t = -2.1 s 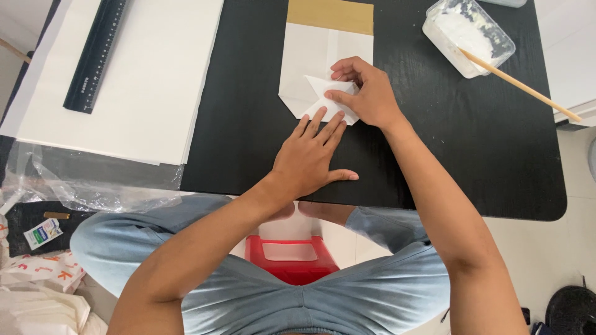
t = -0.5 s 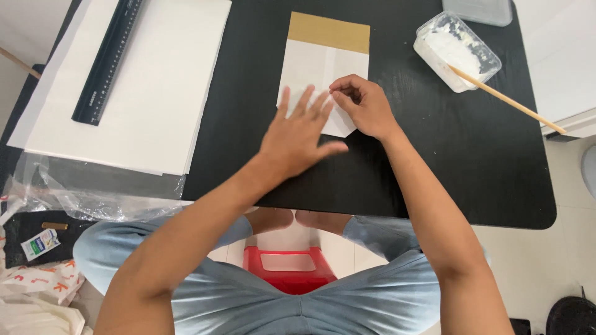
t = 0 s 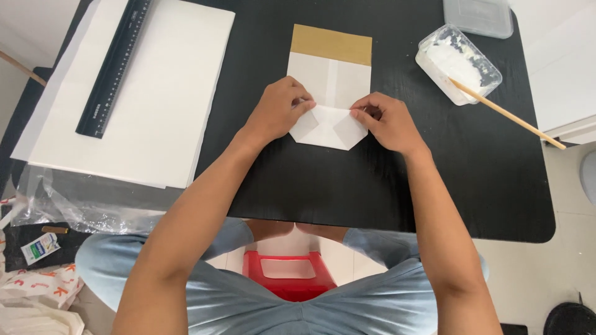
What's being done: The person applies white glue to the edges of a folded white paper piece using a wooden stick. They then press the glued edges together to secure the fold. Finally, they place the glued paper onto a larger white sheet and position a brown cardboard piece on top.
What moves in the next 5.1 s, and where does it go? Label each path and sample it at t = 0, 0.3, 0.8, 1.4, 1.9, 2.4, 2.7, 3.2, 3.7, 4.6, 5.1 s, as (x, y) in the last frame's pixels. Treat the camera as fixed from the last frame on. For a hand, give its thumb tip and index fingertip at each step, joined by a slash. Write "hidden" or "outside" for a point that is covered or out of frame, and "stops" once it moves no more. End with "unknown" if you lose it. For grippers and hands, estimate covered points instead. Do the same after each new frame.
folded white paper bag: (329, 100) (327, 99) (325, 102) (326, 102) (327, 103) (330, 108) (328, 114) (327, 114) (326, 112) (333, 109) (331, 108)
brown cardboard template: (332, 45) (330, 43) (324, 45) (324, 45) (325, 46) (334, 51) (333, 57) (333, 58) (332, 57) (332, 52) (329, 52)
wooden glue brush: (500, 109) (500, 109) (500, 109) (500, 109) (500, 109) (500, 109) (500, 109) (500, 109) (500, 109) (500, 109) (513, 72)
left hand: (311, 102)/(312, 100) (306, 107)/(305, 102) (313, 115)/(314, 112) (313, 116)/(313, 110) (311, 120)/(315, 109) (303, 122)/(311, 117) (291, 135)/(299, 134) (290, 154)/(289, 153) (298, 134)/(296, 133) (321, 145)/(326, 112) (323, 143)/(334, 129)
right hand: (355, 112)/(353, 109) (355, 111)/(353, 106) (333, 124)/(334, 111) (335, 126)/(336, 104) (336, 126)/(337, 103) (356, 134)/(355, 130) (353, 149)/(351, 145) (347, 164)/(344, 162) (357, 145)/(353, 143) (484, 112)/(519, 111) (512, 71)/(507, 65)

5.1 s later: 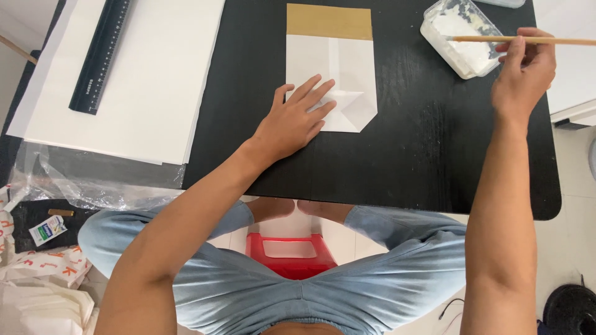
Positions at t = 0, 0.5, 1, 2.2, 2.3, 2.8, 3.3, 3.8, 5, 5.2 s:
wooden glue brush: (523, 40) (521, 39) (492, 71) (444, 91) (443, 92) (538, 23) (528, 19) (532, 17) (441, 116) (440, 117)
left hand: (321, 120)/(333, 105) (320, 122)/(327, 109) (320, 123)/(324, 120) stops
right hand: (523, 39)/(518, 33) (565, 39)/(549, 38) (527, 67)/(514, 65) (430, 89)/(423, 89) (430, 89)/(423, 90) (563, 22)/(556, 17) (531, 17)/(522, 16) (549, 16)/(542, 12) (435, 111)/(425, 112) (433, 111)/(425, 114)

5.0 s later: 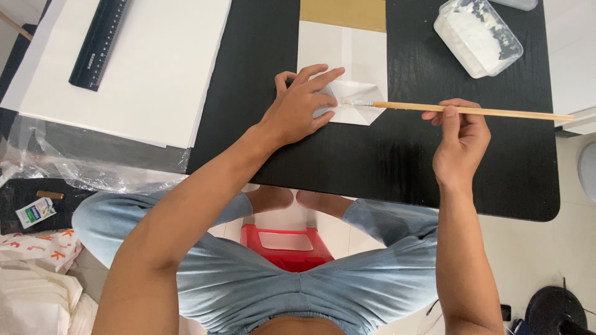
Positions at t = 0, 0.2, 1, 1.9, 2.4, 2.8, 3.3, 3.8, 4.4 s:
folded white paper bag: (343, 73) (343, 73) (343, 73) (347, 77) (343, 88) (341, 100) (337, 139) (325, 155) (340, 148)
brown cardboard template: (343, 13) (343, 13) (343, 13) (346, 12) (343, 23) (341, 34) (338, 66) (323, 80) (327, 52)
wooden glue brush: (461, 111) (460, 112) (559, 72) (518, 74) (505, 83) stops
left hand: (331, 113)/(333, 111) (331, 113)/(332, 112) (337, 113)/(349, 60) (351, 104)/(354, 91) (345, 116)/(345, 111) (342, 129)/(341, 127) (339, 198)/(344, 169) (309, 227)/(330, 207) (290, 138)/(291, 84)
right hand: (451, 106)/(441, 107) (450, 106)/(441, 108) (583, 86)/(575, 79) (510, 72)/(529, 61) (500, 135)/(496, 116) (450, 183)/(444, 163) (361, 224)/(334, 202) (357, 199)/(335, 200) (376, 189)/(400, 218)

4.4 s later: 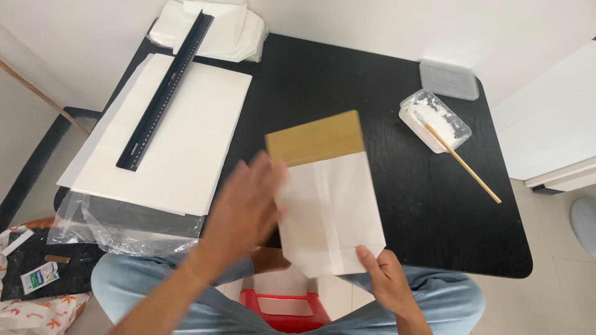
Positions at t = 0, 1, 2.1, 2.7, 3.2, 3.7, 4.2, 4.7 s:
folded white paper bag: (328, 214) (297, 190) (275, 225) (400, 185) (326, 104) (236, 25) (206, 34) (211, 38)
brown cardboard template: (315, 140) (266, 128) (228, 173) (276, 149) (294, 161) stops
black ruler: (166, 88) (166, 88) (166, 88) (166, 88) (168, 85) (147, 82) (145, 79) (157, 83)
left hand: (285, 209)/(286, 171) (256, 102)/(221, 131) (206, 147)/(176, 188) (221, 127)/(226, 131) (192, 97)/(174, 69) (147, 87)/(143, 76) (146, 79)/(130, 56) (155, 86)/(147, 67)
right hand: (360, 249)/(382, 275) (330, 232)/(330, 237) (318, 267)/(314, 261) (432, 224)/(431, 212) (365, 122)/(383, 107) (276, 4)/outside (215, 21)/(233, 2) (222, 39)/(232, 24)

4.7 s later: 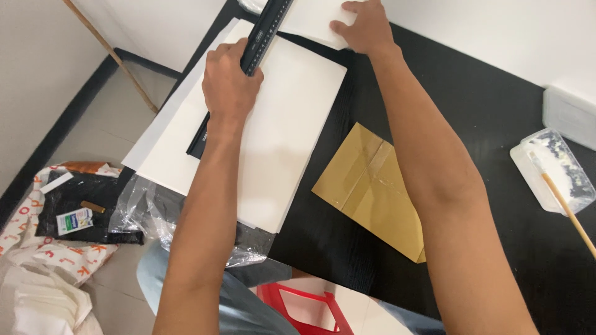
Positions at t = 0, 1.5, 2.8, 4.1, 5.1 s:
folded white paper bag: (315, 17) (333, 40) stops
brown cardboard template: (376, 191) (376, 191) (376, 191) (465, 280) (449, 193)
black ruler: (248, 63) (251, 79) (249, 76) (240, 86) (240, 86)
flat white paper sheet: (255, 130) (255, 130) (266, 156) (407, 184) (414, 230)
left hand: (251, 72)/(247, 47) (263, 82)/(249, 58) (256, 78)/(253, 53) (405, 181)/(385, 158) (399, 199)/(401, 199)
right hand: (332, 22)/(346, 4) (293, 215)/(282, 204) (290, 203)/(287, 202) outside/(471, 310) (435, 254)/(440, 217)

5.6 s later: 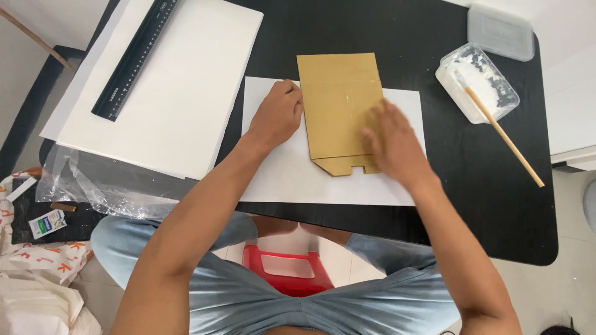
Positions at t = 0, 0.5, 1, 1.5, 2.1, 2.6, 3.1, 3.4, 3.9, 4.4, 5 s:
left hand: (297, 101)/(298, 112) (299, 106)/(304, 106) (305, 107)/(303, 104) (305, 107)/(304, 102) (306, 108)/(307, 99) (308, 109)/(307, 100) (307, 108)/(308, 98) (307, 109)/(308, 99) stops
right hand: (365, 129)/(372, 109) (397, 126)/(391, 109) (394, 129)/(389, 112) (391, 131)/(389, 115) (391, 133)/(392, 117) (392, 132)/(392, 118) (393, 134)/(392, 118) (393, 133)/(393, 117) (392, 134)/(392, 121) (390, 133)/(392, 120) (396, 133)/(396, 118)

